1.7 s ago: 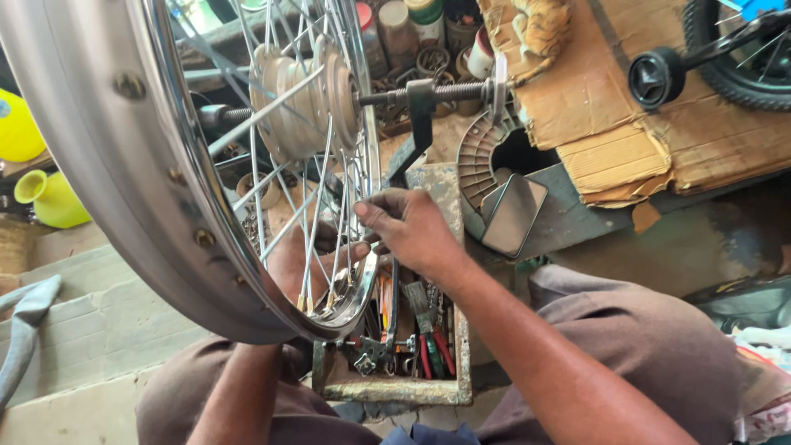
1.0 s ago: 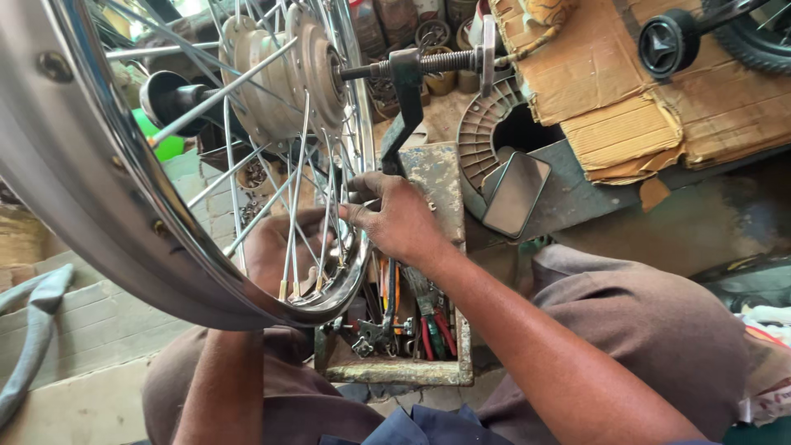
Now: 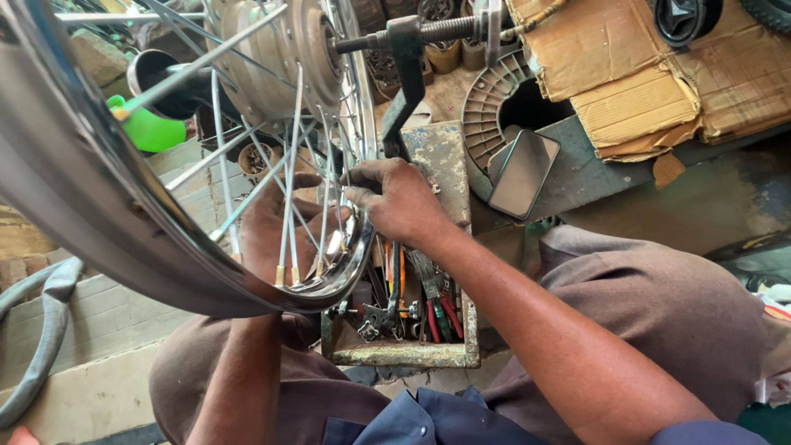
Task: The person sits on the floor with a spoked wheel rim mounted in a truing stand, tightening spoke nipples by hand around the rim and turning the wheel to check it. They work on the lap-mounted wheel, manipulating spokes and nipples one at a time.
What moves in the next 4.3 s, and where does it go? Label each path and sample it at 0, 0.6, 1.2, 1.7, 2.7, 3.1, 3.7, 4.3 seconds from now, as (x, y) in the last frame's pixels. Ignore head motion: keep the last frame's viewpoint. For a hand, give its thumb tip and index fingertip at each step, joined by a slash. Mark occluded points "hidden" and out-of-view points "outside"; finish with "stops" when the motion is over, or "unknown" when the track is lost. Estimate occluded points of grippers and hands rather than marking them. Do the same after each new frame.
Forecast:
small round metal spoke wrench: (336, 242) (325, 239) (312, 236) (304, 248) (296, 275) (294, 276) (306, 269) (290, 251)
left hand: (341, 216)/(315, 188) (332, 202)/(330, 199) (322, 237)/(323, 217) (293, 251)/(313, 218) (318, 234)/(322, 219) (306, 228)/(319, 225) (323, 221)/(314, 216) (285, 241)/(318, 240)
right hand: (348, 195)/(348, 183) (352, 188)/(353, 179) (349, 193)/(351, 180) (343, 203)/(346, 191) (342, 200)/(346, 192) (341, 203)/(347, 193) (341, 200)/(351, 189) (338, 231)/(339, 217)

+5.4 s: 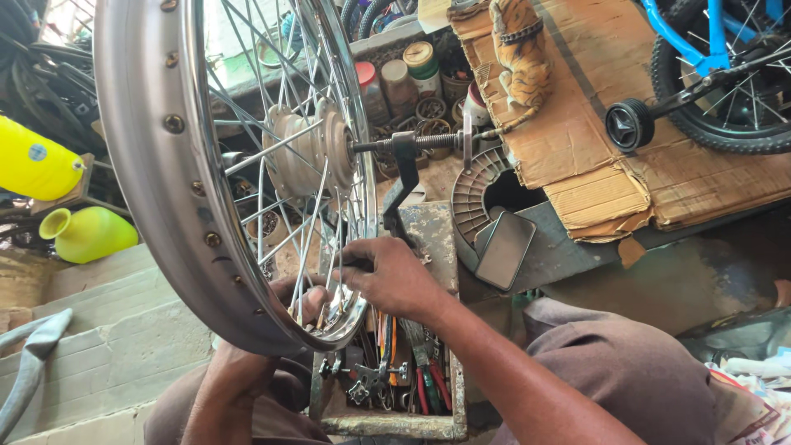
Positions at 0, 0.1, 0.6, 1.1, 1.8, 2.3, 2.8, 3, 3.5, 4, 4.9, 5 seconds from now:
chrome spoked wheel with hub: (278, 155) (278, 155) (277, 156) (288, 158) (270, 177) (359, 150) (354, 154) (357, 155) (362, 150) (376, 138) stops
left hand: (321, 294)/(324, 289) (319, 294)/(322, 289) (304, 300)/(312, 294) (332, 289)/(332, 264) (239, 258)/(254, 266) (331, 338)/(330, 339) (338, 332)/(336, 333) (338, 333)/(336, 326) (340, 332)/(339, 329) (348, 324)/(347, 325) (368, 310)/(370, 310) (367, 311)/(370, 312)
right hand: (339, 276)/(343, 265) (339, 276)/(345, 265) (341, 279)/(345, 267) (345, 276)/(350, 263) (410, 246)/(405, 237) (422, 249)/(425, 235) (414, 248)/(421, 231) (417, 247)/(422, 234) (423, 243)/(429, 241) (432, 233)/(432, 219) (476, 222)/(482, 213) (476, 221)/(482, 213)

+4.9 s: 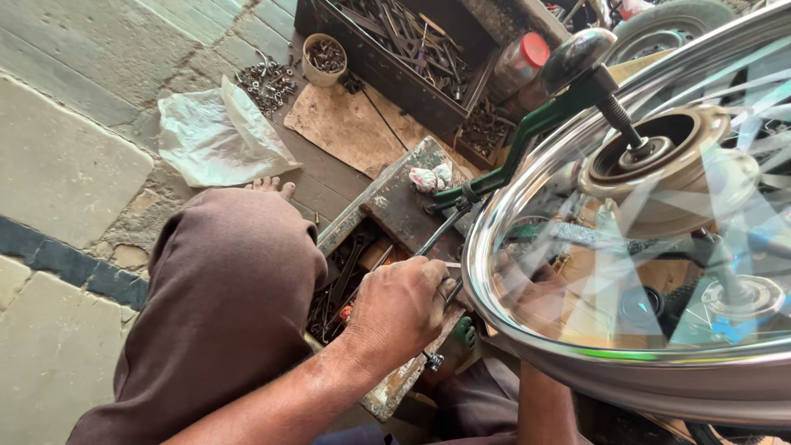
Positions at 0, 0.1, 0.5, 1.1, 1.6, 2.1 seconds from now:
chrome spoked wheel with hub: (661, 204) (661, 201) (657, 198) (534, 169) (518, 150) (519, 161)
left hand: (446, 285)/(441, 283) (445, 285)/(439, 284) (435, 279)/(425, 281) (441, 289)/(449, 276) (426, 277)/(436, 271) (433, 281)/(441, 276)
right hand: (510, 266)/(512, 261) (512, 266)/(513, 261) (503, 255)/(504, 251) (468, 239)/(475, 240) stops

